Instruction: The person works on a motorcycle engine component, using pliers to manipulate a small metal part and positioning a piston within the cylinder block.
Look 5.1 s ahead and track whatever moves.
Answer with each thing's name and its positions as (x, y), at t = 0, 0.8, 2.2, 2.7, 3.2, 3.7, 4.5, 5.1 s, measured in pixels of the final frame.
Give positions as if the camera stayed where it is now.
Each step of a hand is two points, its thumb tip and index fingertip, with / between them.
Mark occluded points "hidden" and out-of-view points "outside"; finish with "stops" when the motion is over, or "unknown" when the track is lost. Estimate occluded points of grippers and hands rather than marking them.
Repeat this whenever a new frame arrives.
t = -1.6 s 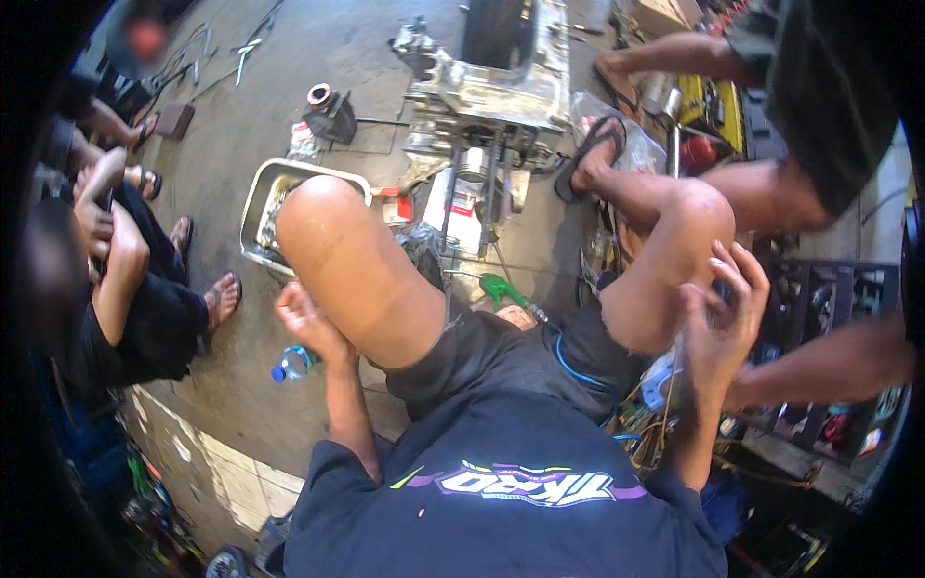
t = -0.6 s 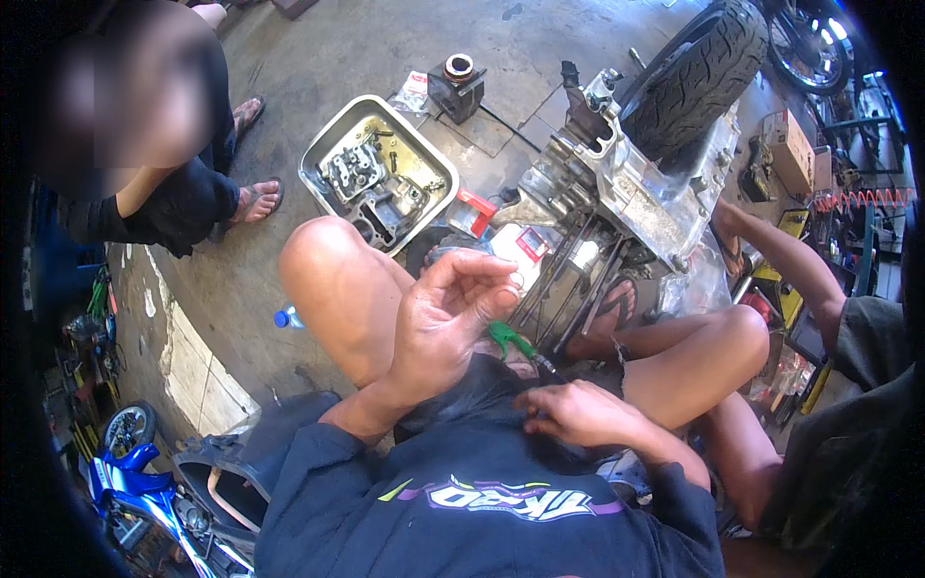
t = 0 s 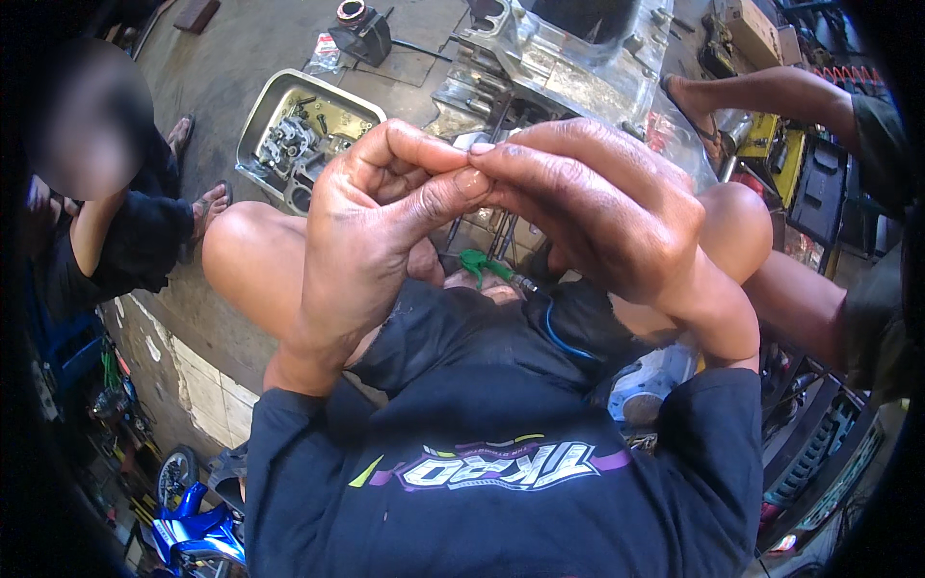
small wire circlip: (471, 159) (522, 81) hidden hidden hidden hidden hidden (573, 309)
short steel piston pin: hidden hidden hidden (387, 166) (370, 76) hidden hidden hidden
left hand: (471, 178)/(455, 155) (503, 81)/(475, 57) (501, 226)/(490, 219) (385, 178)/(384, 182) (378, 88)/(370, 82) (363, 215)/(374, 194) (501, 309)/(514, 275) (539, 323)/(541, 303)
right hand: (507, 197)/(496, 151) (543, 105)/(549, 86) (672, 187)/(679, 172) (696, 193)/(696, 183) (675, 132)/(667, 112) (706, 152)/(712, 125) (606, 269)/(618, 251) (616, 340)/(589, 335)

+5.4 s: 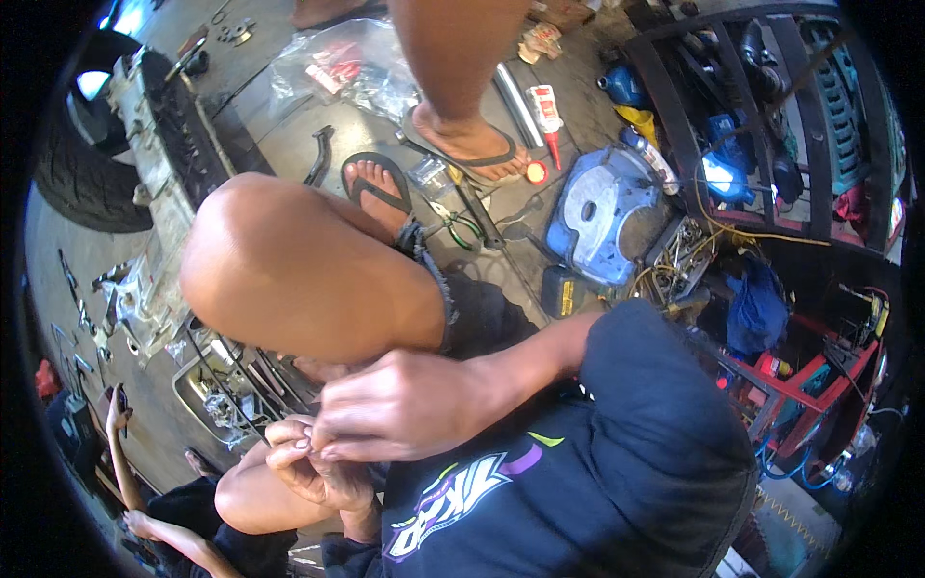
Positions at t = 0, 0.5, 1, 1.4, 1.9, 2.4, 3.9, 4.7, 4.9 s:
green-handled needle-nose pliers: (454, 221) (467, 193) (478, 170) (278, 438) (221, 414) (259, 391) (283, 393) (270, 395) (269, 394)
small wire circlip: (311, 438) (266, 435) (224, 430) (217, 457) (224, 441) (204, 416) (249, 385) (246, 392) (243, 395)
left hand: (324, 450)/(307, 447) (242, 434)/(237, 407) (225, 445)/(223, 422) (220, 471)/(216, 448) (230, 455)/(227, 436) (210, 424)/(206, 417) (255, 396)/(241, 387) (261, 403)/(236, 394) (258, 406)/(234, 398)
right hand: (337, 455)/(338, 433) (478, 245)/(473, 223) (468, 211)/(461, 143) (318, 440)/(233, 409) (268, 373)/(186, 418) (305, 400)/(227, 362) (323, 411)/(264, 366) (297, 414)/(260, 366) (298, 414)/(259, 364)

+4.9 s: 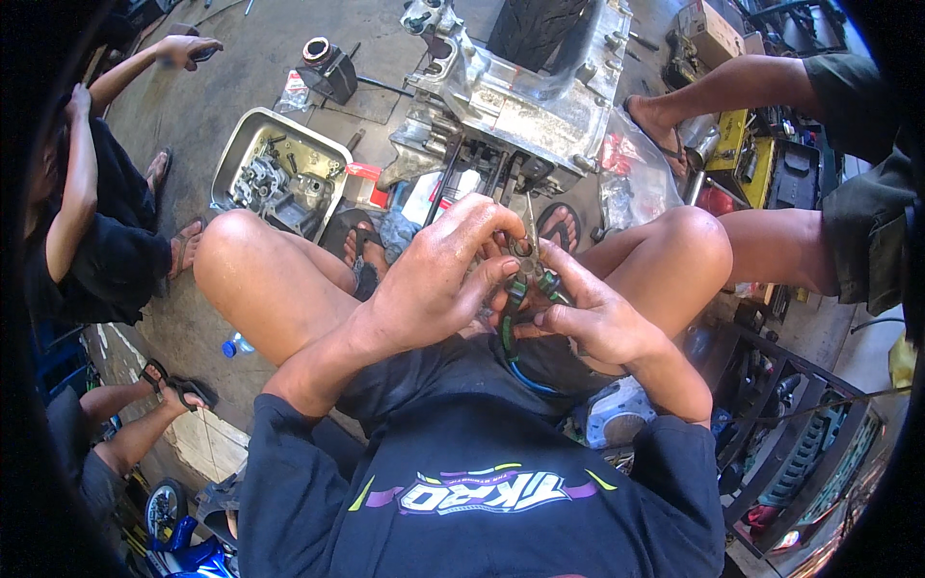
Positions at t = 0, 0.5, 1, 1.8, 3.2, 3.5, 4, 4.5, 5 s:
green-handled needle-nose pliers: (530, 275) (528, 270) (529, 263) (513, 285) (490, 293) (517, 273) (523, 273) stops
small wire circlip: (522, 249) (519, 244) (519, 237) hidden hidden (507, 245) (505, 236) stops
left hand: (506, 265)/(513, 239) (504, 259)/(511, 229) (506, 254)/(515, 225) (510, 247)/(506, 232) (478, 251)/(472, 245) (494, 249)/(487, 238) (494, 243)/(494, 200) (507, 248)/(496, 199) (508, 245)/(496, 211)
right hand: (543, 313)/(514, 244) (539, 312)/(514, 234) (538, 304)/(525, 230) (531, 312)/(515, 245) (511, 333)/(483, 254) (534, 325)/(499, 241) (534, 313)/(509, 236) (531, 309)/(511, 230) (530, 318)/(506, 231)

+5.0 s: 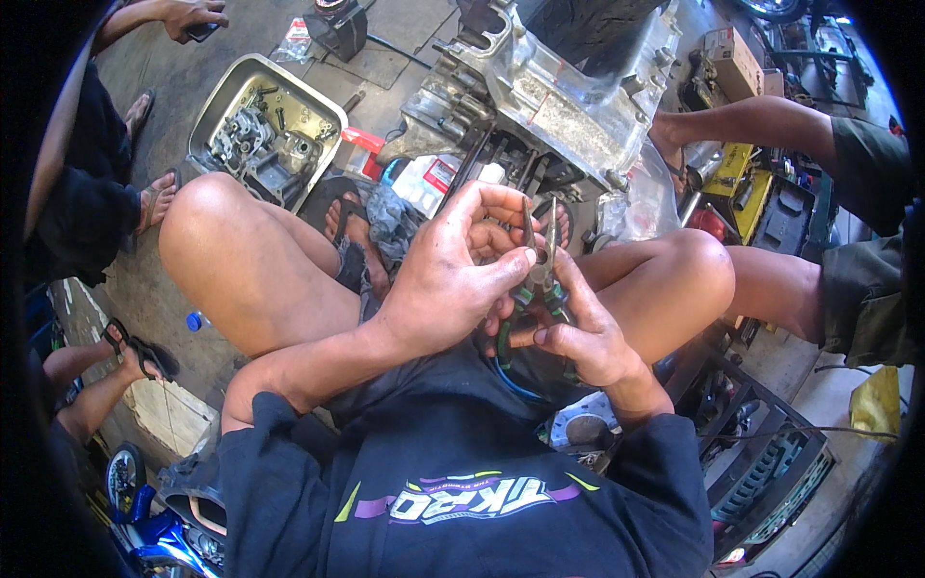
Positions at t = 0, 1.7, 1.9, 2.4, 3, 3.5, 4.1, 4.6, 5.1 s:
green-handled needle-nose pliers: (539, 286) (525, 282) (515, 287) (509, 290) (530, 284) stops
left hand: (531, 257)/(520, 215) (508, 250)/(515, 238) (493, 255)/(503, 244) (499, 258)/(498, 249) (510, 265)/(521, 210) (510, 264)/(522, 210) (512, 266)/(523, 209) (518, 265)/(522, 225) (507, 259)/(508, 239)

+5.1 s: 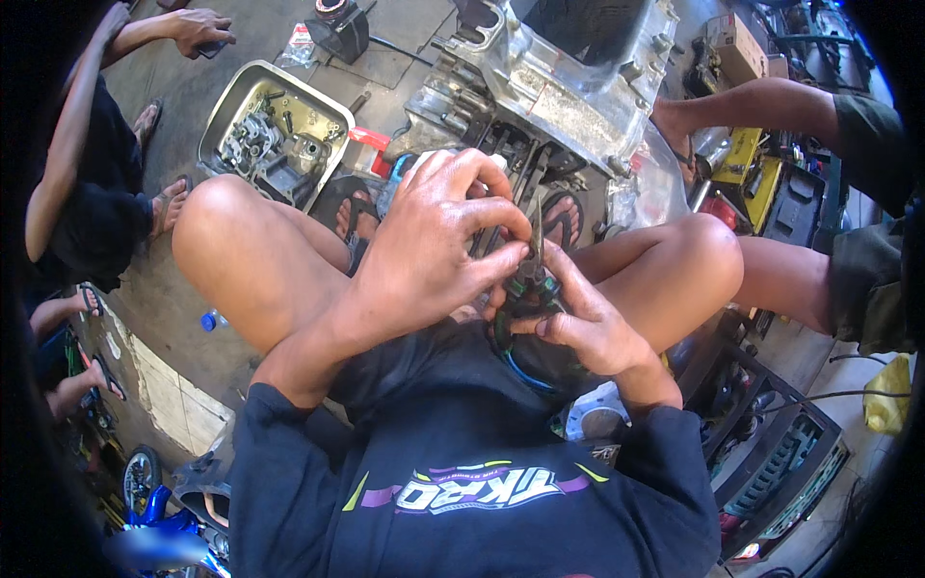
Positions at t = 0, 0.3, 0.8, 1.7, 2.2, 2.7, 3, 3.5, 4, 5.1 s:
green-handled needle-nose pliers: (530, 277) (590, 271) (571, 240) (543, 229) (529, 224) stops
small wire circlip: (529, 243) (477, 186) (249, 153) hidden hidden hidden (417, 312) (437, 318) (460, 320) (490, 189)
grey cloth rag: (387, 195) (387, 195) (387, 195) (384, 272) (443, 324) (436, 323) (456, 267) (449, 244) stops
left hand: (508, 249)/(508, 229) (459, 212)/(459, 193) (252, 167)/(248, 153) (352, 251)/(352, 244) (417, 337)/(410, 332) (426, 325)/(416, 321) (418, 315)/(397, 301) (433, 327)/(417, 308) (452, 345)/(448, 330) (398, 210)/(383, 182)
right hand: (541, 327)/(519, 238) (603, 307)/(594, 202) (583, 265)/(582, 222) (412, 324)/(425, 301) (436, 342)/(451, 327) (442, 332)/(450, 320) (472, 290)/(487, 274) (449, 322)/(449, 321) (470, 319)/(464, 316) (495, 198)/(513, 188)

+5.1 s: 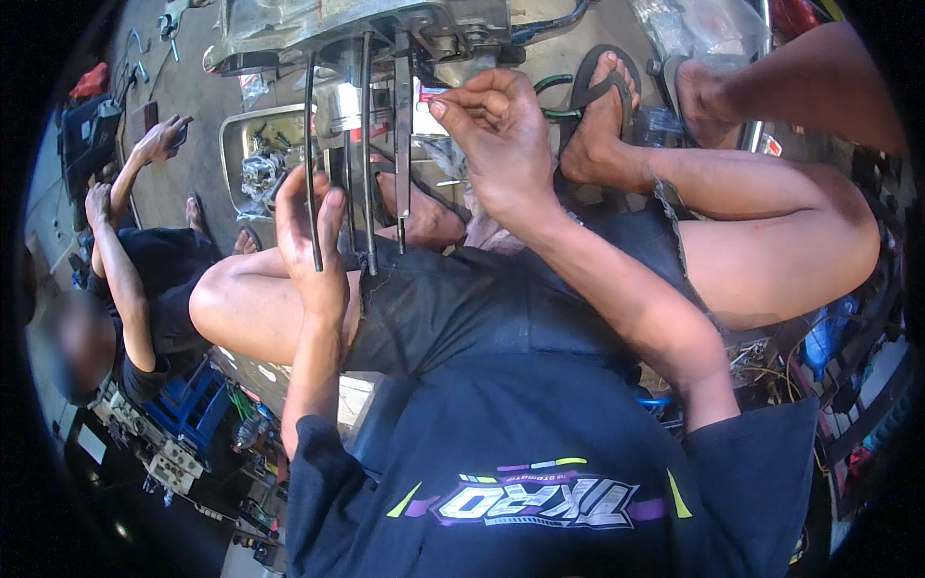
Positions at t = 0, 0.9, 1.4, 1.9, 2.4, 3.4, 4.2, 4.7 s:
left hand: (333, 191)/(316, 169) (393, 143)/(337, 82) (398, 136)/(351, 84) (395, 142)/(357, 93) (400, 138)/(362, 93) (392, 140)/(360, 84) (394, 138)/(361, 89) (396, 136)/(360, 93)
right hand: (440, 107)/(466, 79) (426, 108)/(419, 88) (428, 105)/(414, 91) (425, 110)/(406, 93) (418, 115)/(411, 96) (414, 88)/(411, 86) (417, 113)/(414, 99) (413, 103)/(416, 92)

